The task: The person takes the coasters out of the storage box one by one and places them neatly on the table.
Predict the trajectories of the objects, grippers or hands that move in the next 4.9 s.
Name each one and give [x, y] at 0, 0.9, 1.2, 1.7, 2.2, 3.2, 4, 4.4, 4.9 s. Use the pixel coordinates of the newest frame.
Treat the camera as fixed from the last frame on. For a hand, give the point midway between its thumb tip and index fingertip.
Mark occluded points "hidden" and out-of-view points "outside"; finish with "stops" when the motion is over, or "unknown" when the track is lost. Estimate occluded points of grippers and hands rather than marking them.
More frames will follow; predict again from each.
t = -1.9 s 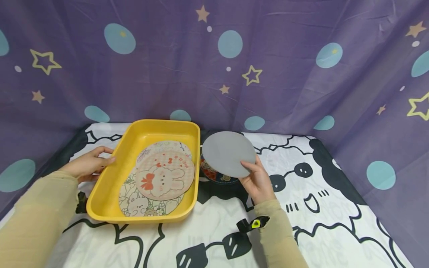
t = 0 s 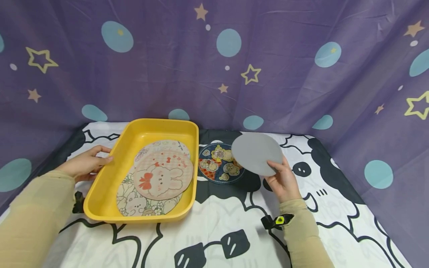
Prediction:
plain gray round coaster: [257, 154] [266, 155] [268, 156] [269, 155] [269, 155] [268, 159] [265, 163] stops
right hand: [267, 154] [274, 154] [276, 155] [278, 154] [277, 154] [276, 157] [272, 160] [275, 162] [277, 165]

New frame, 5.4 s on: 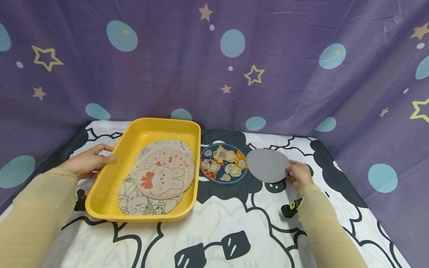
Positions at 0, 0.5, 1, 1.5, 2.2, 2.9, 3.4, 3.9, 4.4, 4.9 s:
right hand: [281, 166] [281, 165] [281, 165] [282, 159] [275, 153] [267, 148] [261, 144] [253, 141] [244, 137] [236, 135]

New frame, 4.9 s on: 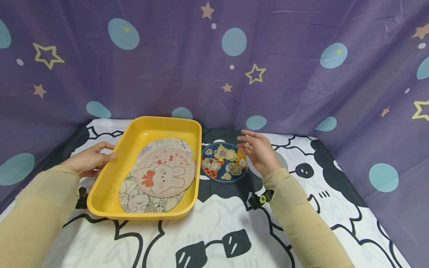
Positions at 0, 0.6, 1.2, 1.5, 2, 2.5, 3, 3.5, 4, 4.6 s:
right hand: [237, 134] [225, 132] [213, 131] [206, 130] [196, 129] [189, 129] [181, 128] [176, 131] stops

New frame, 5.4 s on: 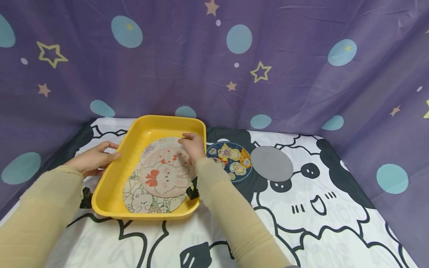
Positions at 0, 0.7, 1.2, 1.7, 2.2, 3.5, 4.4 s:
right hand: [175, 137] [171, 145] [173, 145] [174, 148] [171, 149] [166, 150] [168, 153]

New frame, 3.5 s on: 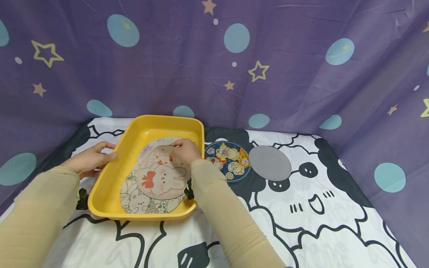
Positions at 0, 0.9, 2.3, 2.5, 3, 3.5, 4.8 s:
pink bunny coaster with red bow: [165, 172] [165, 172] [161, 172] [161, 171] [161, 170] [161, 166] [183, 153]
right hand: [164, 150] [165, 153] [163, 150] [161, 151] [161, 150] [162, 146] [196, 141]

